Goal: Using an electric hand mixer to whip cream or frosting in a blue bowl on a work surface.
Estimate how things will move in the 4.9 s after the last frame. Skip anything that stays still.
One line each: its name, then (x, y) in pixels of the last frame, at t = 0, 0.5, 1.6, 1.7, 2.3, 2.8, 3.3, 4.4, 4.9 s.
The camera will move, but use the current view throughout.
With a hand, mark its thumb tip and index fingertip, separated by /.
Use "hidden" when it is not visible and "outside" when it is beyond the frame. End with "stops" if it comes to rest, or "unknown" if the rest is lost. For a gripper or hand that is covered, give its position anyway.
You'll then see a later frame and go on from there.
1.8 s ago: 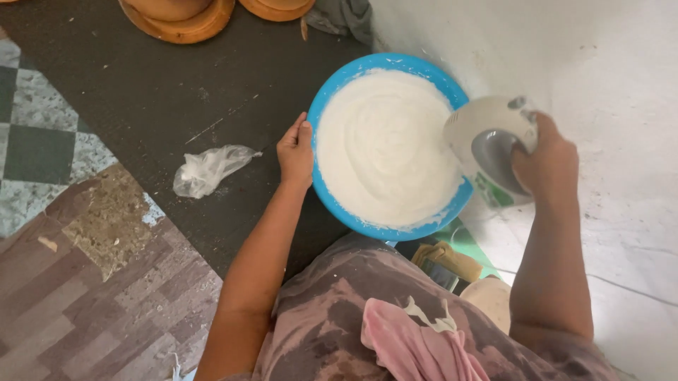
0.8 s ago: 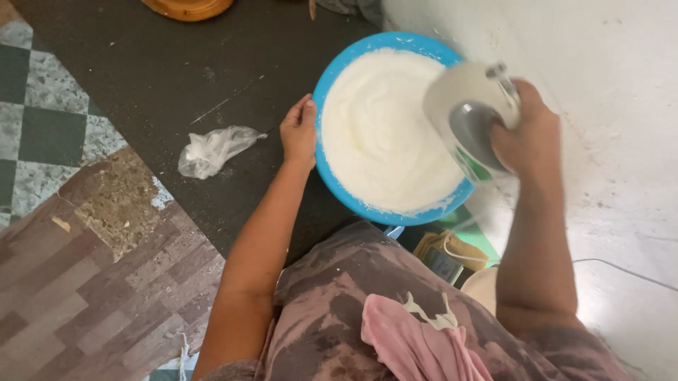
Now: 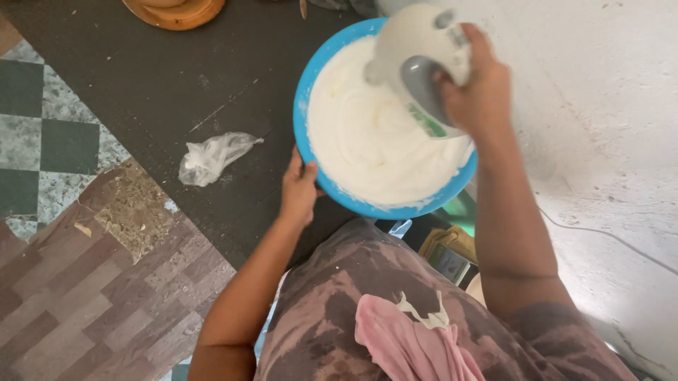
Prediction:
white electric hand mixer: (424, 68) (456, 186) (437, 140) (466, 132) (449, 82) (422, 112) (460, 103) (369, 68) (387, 197)
left hand: (313, 158)/(301, 141) (295, 108)/(284, 95) (288, 123)/(279, 114) (297, 142)/(288, 132) (294, 127)/(290, 115) (295, 118)/(291, 107) (298, 115)/(294, 104) (281, 116)/(291, 106) (288, 112)/(291, 106)
right hand: (442, 76)/(462, 29) (485, 196)/(483, 154) (463, 137)/(469, 94) (489, 129)/(494, 90) (465, 79)/(471, 41) (451, 98)/(453, 60) (478, 94)/(480, 56) (397, 71)/(397, 23) (411, 224)/(405, 169)

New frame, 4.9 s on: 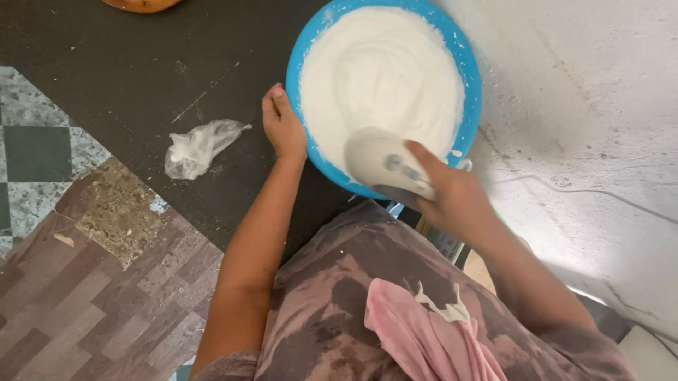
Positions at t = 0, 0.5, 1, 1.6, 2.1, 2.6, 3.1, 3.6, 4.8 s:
white electric hand mixer: (390, 169) (491, 75) (359, 101) (461, 57) (394, 140) (416, 49) (456, 64) (455, 75) (459, 169)
right hand: (416, 195)/(406, 139) (516, 72)/(531, 34) (379, 121)/(379, 63) (466, 46)/(499, 12) (400, 149)/(399, 97) (431, 58)/(444, 5) (478, 65)/(481, 22) (474, 74)/(477, 30) (477, 182)/(480, 124)

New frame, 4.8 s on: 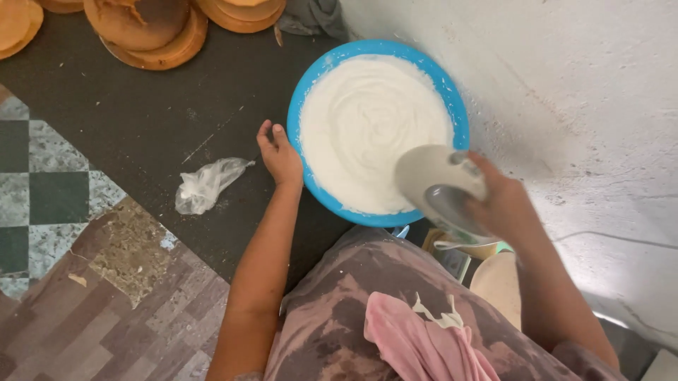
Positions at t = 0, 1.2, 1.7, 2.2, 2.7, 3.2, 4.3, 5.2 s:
white electric hand mixer: (445, 193) (449, 132) (450, 135) (438, 108) (395, 79) (404, 126) (453, 98) (456, 166)
left hand: (278, 128)/(269, 124) (279, 129)/(273, 125) (280, 128)/(274, 124) (281, 127)/(274, 123) (279, 127)/(270, 123) (280, 125)/(269, 120) (277, 123)/(272, 119) (280, 172)/(294, 171)
right hand: (462, 204)/(460, 151) (467, 130)/(463, 95) (466, 127)/(466, 91) (458, 98)/(448, 71) (419, 82)/(420, 57) (427, 119)/(421, 89) (479, 90)/(475, 59) (479, 164)/(479, 128)

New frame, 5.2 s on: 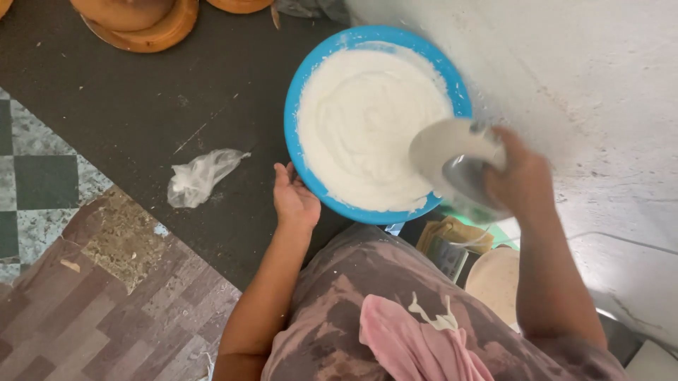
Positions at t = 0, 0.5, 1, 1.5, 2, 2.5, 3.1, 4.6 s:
white electric hand mixer: (461, 167) (404, 150) (386, 107) (417, 105) (476, 125) (358, 86) (461, 165) (398, 64)
left hand: (276, 166)/(291, 165) (327, 186)/(300, 172) (415, 137)/(376, 145) (444, 146)/(409, 132) (481, 175)/(455, 154) (393, 142)/(373, 116) (471, 221)/(438, 198) (309, 188)/(293, 168)
right hand: (485, 166)/(486, 128) (433, 152)/(428, 106) (407, 127)/(411, 72) (433, 121)/(452, 72) (484, 124)/(504, 86) (368, 98)/(375, 43) (466, 162)/(487, 126) (428, 64)/(413, 21)

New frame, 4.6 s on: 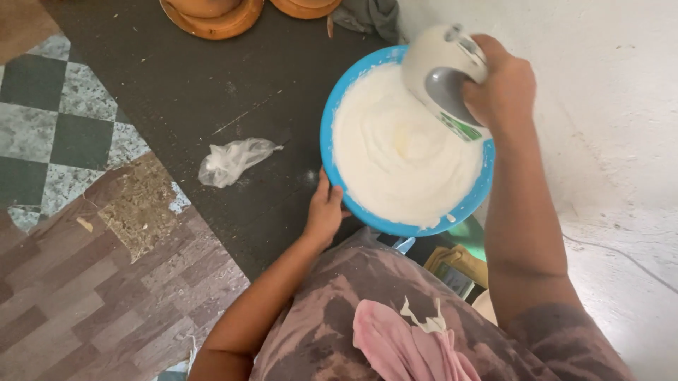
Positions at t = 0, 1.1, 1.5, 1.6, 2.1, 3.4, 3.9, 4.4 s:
white electric hand mixer: (447, 80) (488, 100) (406, 79) (390, 92) (438, 197) (436, 159) (518, 127) (420, 71)
left hand: (338, 183)/(325, 162) (336, 187)/(333, 175) (314, 138)/(312, 126) (312, 127)/(314, 116) (335, 83)/(332, 73) (321, 125)/(322, 120) (330, 164)/(319, 154) (331, 171)/(323, 156)
right hand: (476, 85)/(468, 43) (522, 101)/(516, 61) (436, 86)/(422, 42) (416, 105)/(406, 57) (463, 209)/(455, 169) (463, 166)/(461, 119) (550, 124)/(549, 87) (450, 68)/(438, 23)

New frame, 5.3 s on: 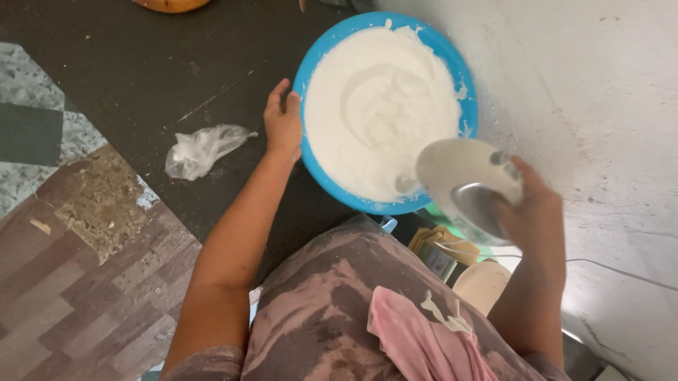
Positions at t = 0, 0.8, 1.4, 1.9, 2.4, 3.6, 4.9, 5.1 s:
white electric hand mixer: (470, 189) (492, 135) (445, 154) (467, 79) (351, 95) (460, 132) (473, 77) (447, 52)
blue bowl of whipped cream: (386, 113) (389, 111) (383, 109) (381, 107) (378, 103) (377, 98) (371, 110) (371, 121)
left hand: (293, 94)/(287, 81) (314, 154)/(295, 136) (290, 102)/(283, 85) (312, 165)/(301, 150) (293, 130)/(287, 115) (327, 166)/(312, 153) (293, 154)/(281, 141) (287, 151)/(278, 136)
right hand: (493, 196)/(502, 155) (513, 134)/(521, 97) (465, 158)/(474, 110) (485, 78)/(500, 37) (377, 107)/(372, 54) (487, 135)/(491, 94) (498, 66)/(504, 27) (473, 38)/(469, 1)

